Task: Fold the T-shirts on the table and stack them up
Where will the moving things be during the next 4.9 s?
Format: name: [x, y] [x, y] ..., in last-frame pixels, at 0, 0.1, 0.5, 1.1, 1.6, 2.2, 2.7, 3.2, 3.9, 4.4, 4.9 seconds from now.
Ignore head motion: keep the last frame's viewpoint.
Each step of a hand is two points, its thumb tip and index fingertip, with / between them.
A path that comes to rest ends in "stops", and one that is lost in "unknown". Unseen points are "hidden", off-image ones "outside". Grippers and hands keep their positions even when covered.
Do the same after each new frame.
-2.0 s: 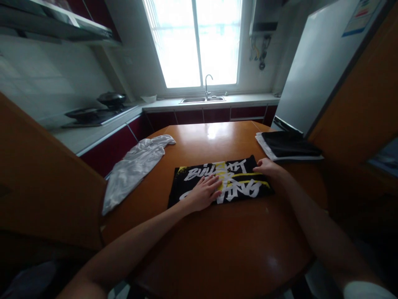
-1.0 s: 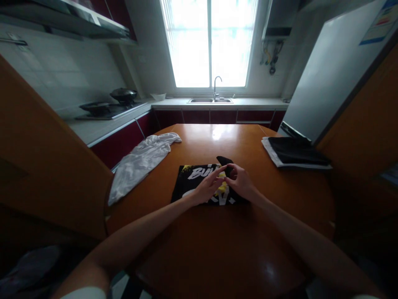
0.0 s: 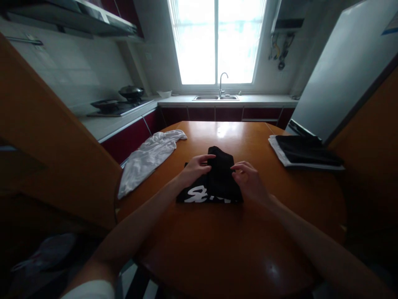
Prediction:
black printed T-shirt: [215, 179] [210, 179] [203, 181] [202, 182] [203, 182] stops
left hand: [213, 169]/[216, 157] [206, 169]/[209, 156] [194, 175]/[197, 166] [187, 179]/[193, 170] [192, 168]/[191, 155] [207, 173]/[207, 163] [207, 174]/[206, 163] [206, 173]/[207, 162] [203, 166]/[205, 159] [194, 161]/[196, 161] [192, 165]/[190, 164]
right hand: [234, 174]/[231, 171] [224, 186]/[222, 174] [221, 201]/[209, 188] [222, 195]/[210, 187] [221, 193]/[216, 180] [221, 180]/[219, 168] [211, 167]/[215, 158] [209, 185]/[212, 171] [210, 182]/[212, 170] [190, 218]/[186, 198] [192, 218]/[187, 200]

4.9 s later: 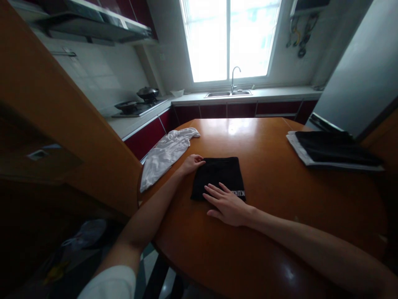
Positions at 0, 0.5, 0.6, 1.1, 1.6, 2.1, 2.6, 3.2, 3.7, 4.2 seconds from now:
black printed T-shirt: [219, 178] [219, 177] [220, 177] [216, 178] [217, 177] [217, 177] [217, 177] [218, 176] [227, 163] [299, 140]
left hand: [206, 162]/[204, 161] [206, 157]/[207, 151] [212, 161]/[215, 155] [215, 163]/[217, 159] [205, 160]/[200, 158] [210, 160]/[204, 157] [210, 159]/[206, 149] [210, 155]/[206, 147] [214, 144]/[207, 132] [278, 122]/[275, 103]
right hand: [207, 213]/[202, 196] [207, 215]/[200, 197] [206, 219]/[200, 199] [221, 186]/[221, 173] [237, 164]/[236, 159] [235, 166]/[233, 162] [235, 167]/[234, 160] [234, 166]/[239, 156] [253, 148]/[252, 147] [332, 127]/[335, 123]

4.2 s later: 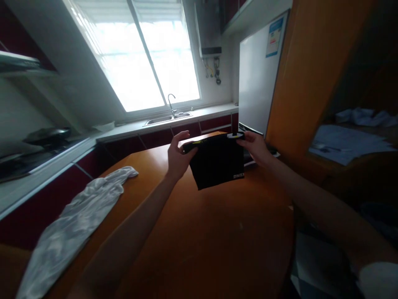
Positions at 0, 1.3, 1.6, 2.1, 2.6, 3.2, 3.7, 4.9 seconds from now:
black printed T-shirt: [216, 160] [261, 131] [251, 147] [251, 148] [249, 149] [245, 152] stops
white T-shirt: [75, 218] [75, 218] [75, 218] [75, 218] [75, 218] [75, 218] [75, 218] [68, 234]
left hand: [197, 149]/[189, 133] [240, 116]/[234, 109] [241, 134]/[235, 130] [239, 138]/[241, 134] [256, 150]/[255, 146] [202, 168]/[203, 162] [171, 191]/[170, 184] [123, 202]/[118, 198]
right hand: [236, 142]/[238, 138] [268, 109]/[270, 106] [252, 133]/[256, 131] [250, 132]/[251, 128] [246, 137]/[248, 134] [226, 134]/[225, 130] [184, 178]/[183, 172] [190, 190]/[191, 183]

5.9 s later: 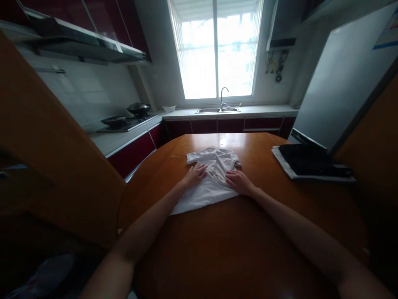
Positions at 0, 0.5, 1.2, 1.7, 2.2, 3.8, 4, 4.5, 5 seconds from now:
white T-shirt: [210, 177] [215, 192] [216, 195] [218, 194] [218, 194] [221, 109] [220, 135] [219, 172] [221, 190]
left hand: [207, 171]/[209, 166] [206, 170]/[208, 164] [207, 174]/[208, 168] [202, 174]/[208, 167] [204, 167]/[204, 165] [174, 97]/[178, 101] [178, 137]/[182, 137] [169, 195]/[175, 193] [184, 202]/[188, 193]
right hand: [227, 180]/[224, 178] [234, 172]/[231, 170] [239, 177]/[234, 169] [244, 166]/[248, 170] [249, 169]/[246, 166] unknown

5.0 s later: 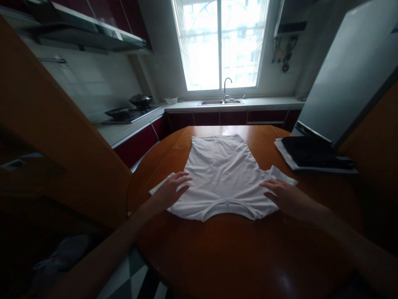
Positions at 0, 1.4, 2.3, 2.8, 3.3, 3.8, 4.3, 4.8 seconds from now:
white T-shirt: [223, 178] [225, 182] [224, 192] [223, 192] [224, 190] [226, 189] [225, 187] [224, 184]
left hand: [187, 189]/[191, 182] [190, 203]/[194, 188] [199, 141]/[196, 142] [198, 140]/[196, 139] [199, 140]/[196, 139] [198, 139]/[196, 137] [209, 142]/[207, 139] [207, 145]/[204, 141]
right hand: [266, 196]/[257, 189] [261, 211]/[255, 193] unknown

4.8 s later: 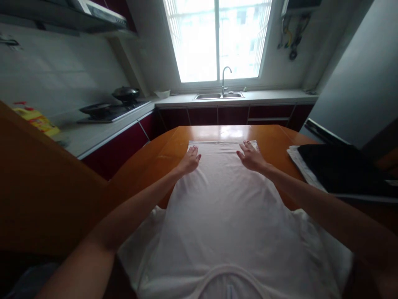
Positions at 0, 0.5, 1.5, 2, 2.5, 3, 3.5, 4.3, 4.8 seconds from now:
left hand: [201, 154]/[198, 147] [216, 184]/[210, 169] [222, 215]/[219, 195] [220, 215]/[219, 196] unknown
right hand: [237, 151]/[239, 145] [255, 174]/[254, 162] [241, 155]/[243, 152] [264, 135]/[253, 136] [244, 161]/[245, 153] [246, 175]/[247, 164] stops

